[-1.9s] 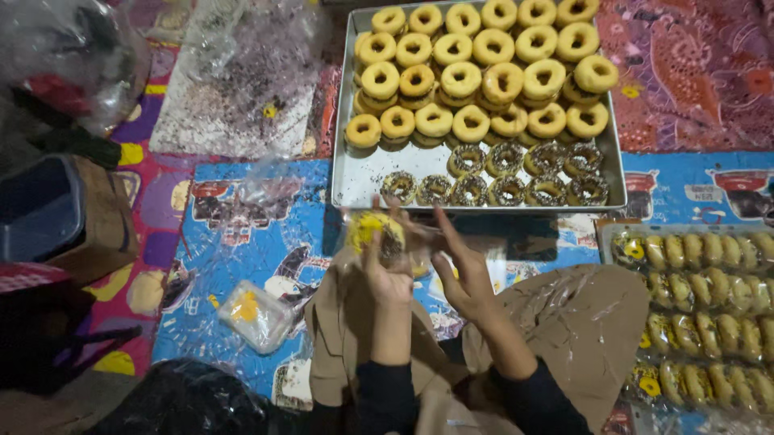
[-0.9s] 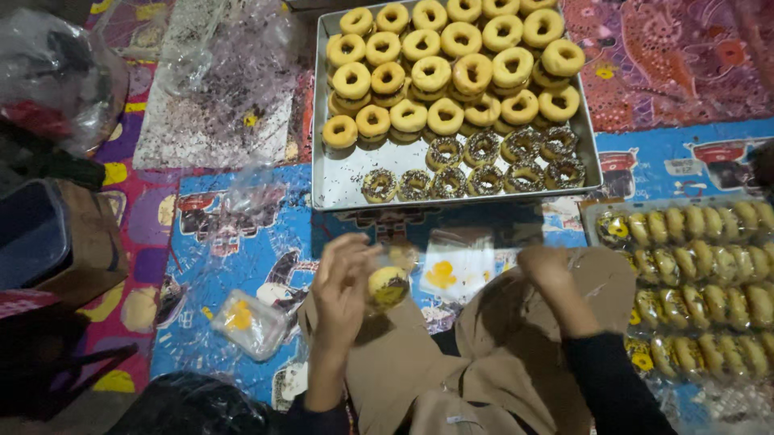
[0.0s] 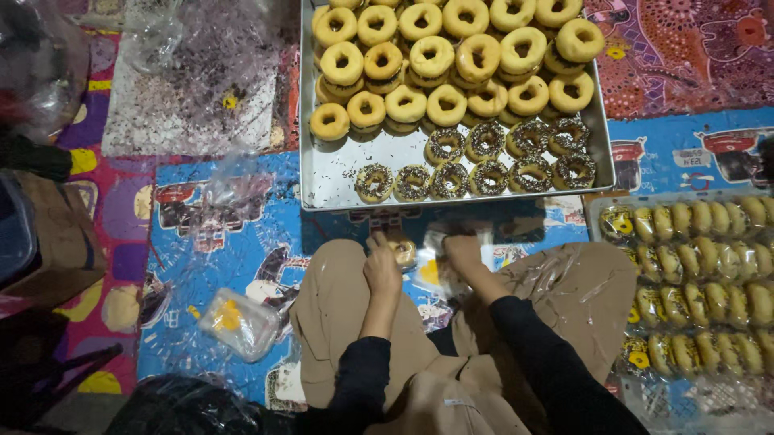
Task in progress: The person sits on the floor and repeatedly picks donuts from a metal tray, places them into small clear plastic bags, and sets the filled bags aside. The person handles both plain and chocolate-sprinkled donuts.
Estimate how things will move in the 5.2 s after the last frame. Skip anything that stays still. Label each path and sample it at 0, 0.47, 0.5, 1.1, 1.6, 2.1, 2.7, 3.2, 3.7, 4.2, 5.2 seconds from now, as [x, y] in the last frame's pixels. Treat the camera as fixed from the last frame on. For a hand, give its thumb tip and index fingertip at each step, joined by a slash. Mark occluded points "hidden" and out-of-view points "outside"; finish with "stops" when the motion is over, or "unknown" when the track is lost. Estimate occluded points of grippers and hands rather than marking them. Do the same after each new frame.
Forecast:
chocolate-sprinkled donut: [400, 251] [403, 258] [403, 258] [403, 258] [403, 258] [403, 258] [403, 258] [403, 258] [413, 247] [370, 346] hidden
chocolate-sprinkled donut: [374, 182] [374, 182] [374, 182] [365, 210] [338, 250] [423, 315] [383, 314] [391, 275] [412, 240] [366, 325] hidden
bagged donut: hidden hidden hidden hidden hidden hidden hidden hidden [412, 254] [374, 363] hidden
clear bag with yellow logo: [400, 251] [403, 258] [403, 258] [403, 258] [403, 258] [403, 258] [403, 258] [403, 258] [413, 247] [370, 346] hidden
clear bag with yellow logo: [457, 256] [487, 243] [470, 242] [332, 247] [328, 252] [423, 309] [383, 309] [391, 278] [412, 240] [366, 325] hidden
left hand: [390, 255]/[382, 239] [448, 277]/[438, 250] [430, 274]/[413, 242] [294, 249]/[305, 236] [341, 251]/[327, 215] [415, 306]/[408, 304] [365, 260]/[368, 262] [373, 282]/[368, 285] [409, 232]/[385, 226] [395, 372]/[338, 304] [520, 342]/[523, 318]
right hand: [449, 245]/[451, 247] [449, 288]/[446, 255] [438, 287]/[438, 252] [381, 229]/[388, 151] [388, 276]/[403, 210] [454, 298]/[430, 272] [445, 287]/[444, 258] [404, 280]/[410, 287] [406, 234]/[423, 223] [379, 387]/[361, 306] [679, 383]/[766, 392]

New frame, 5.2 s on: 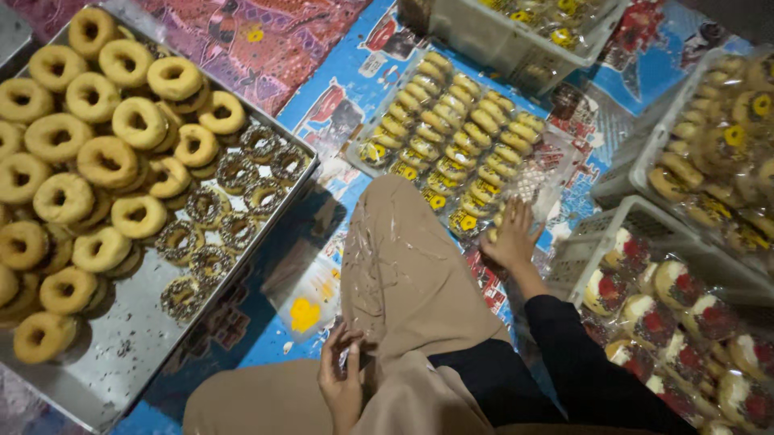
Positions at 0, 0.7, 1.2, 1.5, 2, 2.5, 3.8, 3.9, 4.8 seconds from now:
chocolate-sprinkled donut: [184, 297] [184, 297] [184, 297] [196, 303] [197, 294] [199, 333] outside outside outside
clear bag with yellow logo: hidden [292, 327] [259, 312] outside outside outside outside outside outside
left hand: [355, 347]/[343, 326] [308, 413]/[298, 399] [312, 334]/[294, 318] outside outside outside outside outside outside
right hand: [479, 234]/[512, 192] [283, 322]/[283, 312] [294, 341]/[279, 326] [155, 357]/[125, 362] [174, 323]/[132, 347] [176, 386]/[131, 369] outside outside [258, 414]/[267, 422]

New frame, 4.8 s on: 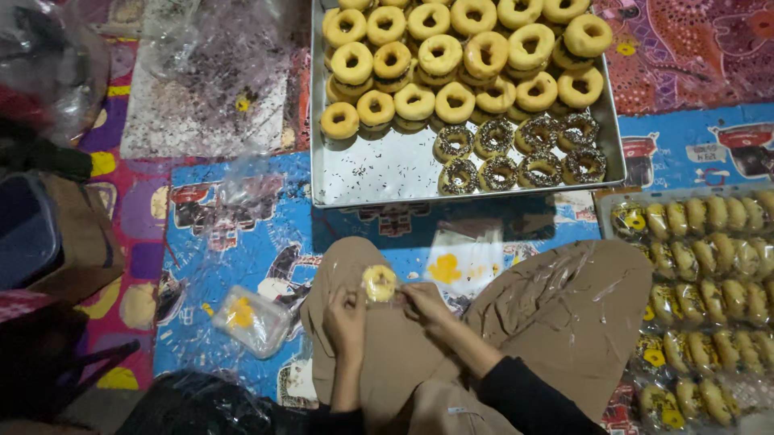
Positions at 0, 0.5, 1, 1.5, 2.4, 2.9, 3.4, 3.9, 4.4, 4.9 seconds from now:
chocolate-sprinkled donut: [379, 283] [389, 271] [400, 259] [411, 247] stops
chocolate-sprinkled donut: [458, 176] [458, 176] [458, 176] [443, 184] [480, 257] [463, 274] [455, 264] [425, 281] [386, 268] [484, 334]
clear bag with yellow logo: [379, 285] [389, 273] [400, 260] [411, 247] stops
clear bag with yellow logo: hidden [453, 260] [431, 256] [366, 255] [392, 253] [403, 256] [412, 255] [393, 271] [382, 272] [487, 339]
left hand: [361, 285]/[354, 292] [411, 237]/[399, 234] [411, 243]/[415, 239] [342, 243]/[350, 238] [403, 246]/[378, 229] [409, 244]/[389, 235] [416, 249]/[391, 233] [437, 306]/[431, 234] [407, 281]/[421, 238] [458, 305]/[454, 297]
right hand: [402, 283]/[402, 293] [451, 250]/[451, 248] [437, 279]/[440, 253] [442, 167]/[453, 141] [482, 275]/[510, 228] [482, 299]/[501, 249] [468, 287]/[480, 244] [453, 299]/[493, 246] [464, 285]/[479, 252] [495, 293]/[489, 250]

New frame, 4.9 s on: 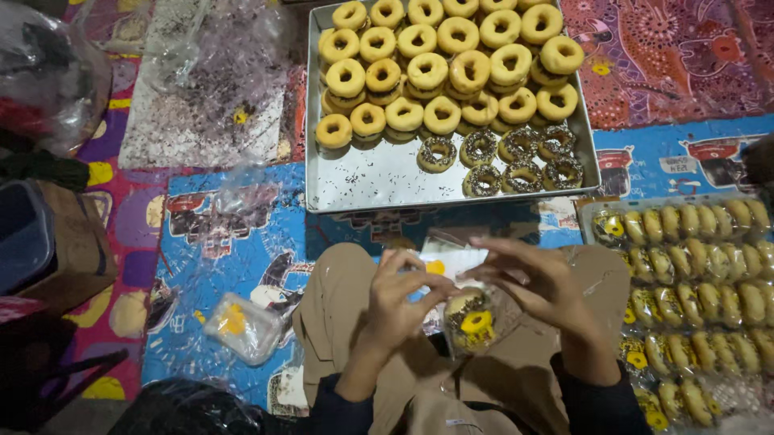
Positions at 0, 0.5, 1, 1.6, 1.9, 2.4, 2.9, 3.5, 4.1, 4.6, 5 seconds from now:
chocolate-sprinkled donut: [470, 317] [417, 294] [369, 264] [400, 241] [399, 241] [395, 242] stops
chocolate-sprinkled donut: [437, 153] [437, 153] [437, 153] [437, 153] [437, 153] [437, 153] [437, 153] [437, 153] [422, 185] [403, 238] [484, 308]
clear bag with yellow logo: [473, 318] [418, 290] [369, 264] [401, 239] [399, 240] [395, 241] stops
clear bag with yellow logo: hidden hidden hidden hidden hidden hidden [440, 253] [501, 228] [355, 220] [395, 235] [487, 314]
left hand: [446, 294]/[442, 285] [408, 305]/[405, 294] [357, 270]/[349, 278] [395, 246]/[385, 235] [407, 266]/[409, 243] [417, 266]/[403, 245] [442, 266]/[435, 241] [477, 275]/[454, 246] [320, 214]/[339, 206] [411, 237]/[399, 211] [468, 281]/[459, 270]
right hand: [482, 279]/[475, 237] [486, 249]/[491, 228] [387, 271]/[384, 277] [424, 256]/[425, 252] [443, 241]/[446, 242] [523, 219]/[524, 221] [443, 249]/[446, 247] [447, 283]/[444, 255] [423, 203]/[450, 150] [438, 263]/[485, 205] [509, 277]/[499, 241]

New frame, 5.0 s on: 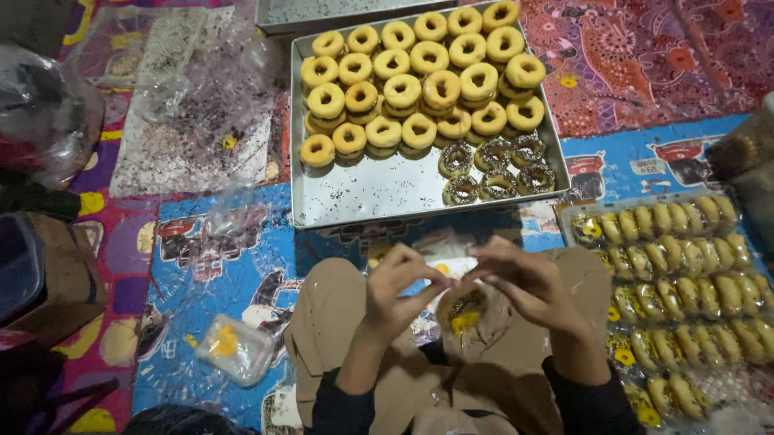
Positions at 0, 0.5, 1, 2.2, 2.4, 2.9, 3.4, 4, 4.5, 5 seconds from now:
chocolate-sprinkled donut: [379, 255] [379, 255] [379, 255] [444, 318] [691, 310] hidden hidden hidden hidden hidden
chocolate-sprinkled donut: [463, 311] [379, 294] [363, 310] [435, 304] [693, 303] hidden hidden hidden hidden hidden
clear bag with yellow logo: [379, 255] [379, 255] [379, 255] [448, 316] [695, 309] hidden hidden hidden hidden hidden
clear bag with yellow logo: [464, 314] [379, 291] [362, 310] [441, 302] [701, 301] hidden hidden hidden hidden hidden
clear bag with yellow logo: hidden hidden hidden hidden hidden hidden hidden hidden [453, 265] [470, 265]
left hand: [446, 285]/[437, 274] [358, 286]/[362, 280] [345, 307]/[342, 318] [434, 336]/[417, 289] [460, 323]/[447, 288] [465, 302]/[470, 288] [459, 305]/[466, 294] [462, 306]/[454, 282] [441, 274]/[433, 266] [465, 264]/[470, 260]
right hand: [482, 277]/[470, 244] [490, 262]/[479, 232] [380, 307]/[379, 317] [445, 353]/[445, 292] [661, 327]/[717, 296] [739, 366]/outside [728, 346]/outside [448, 255]/[447, 244] [455, 252]/[459, 252] [473, 281]/[459, 265]

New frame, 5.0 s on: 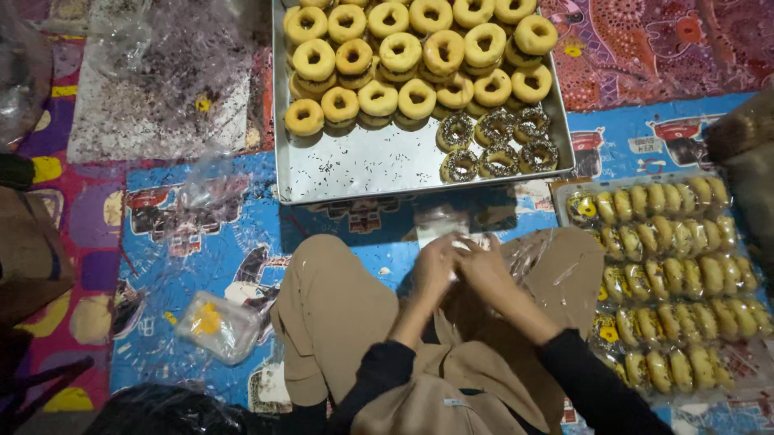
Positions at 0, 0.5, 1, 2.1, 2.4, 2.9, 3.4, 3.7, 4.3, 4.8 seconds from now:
chocolate-sprinkled donut: [455, 132] [455, 132] [458, 131] [440, 301] [452, 264] [375, 289] [365, 254] [394, 238] [393, 242] [391, 247]
clear bag with yellow logo: [457, 248] [447, 225] [343, 220] [442, 306] [461, 270] [377, 287] [366, 256] [395, 237] [393, 242] [391, 247]
clear bag with yellow logo: hidden hidden hidden hidden hidden hidden hidden [442, 247] [370, 239] [346, 215]
left hand: [452, 246]/[457, 242] [476, 251]/[479, 232] [311, 215]/[322, 210] [411, 258]/[431, 252] [448, 295]/[440, 286] [354, 236]/[355, 236] [349, 264]/[341, 271] [392, 229]/[384, 226] [359, 224]/[372, 222] [317, 210]/[330, 200]
right hand: [459, 264]/[446, 247] [470, 256]/[461, 239] [433, 147]/[476, 115] [444, 290]/[428, 247] [460, 304]/[458, 286] [427, 281]/[418, 249] [423, 248]/[428, 248] [445, 242]/[446, 240] [443, 204]/[435, 184] [459, 179]/[465, 112]

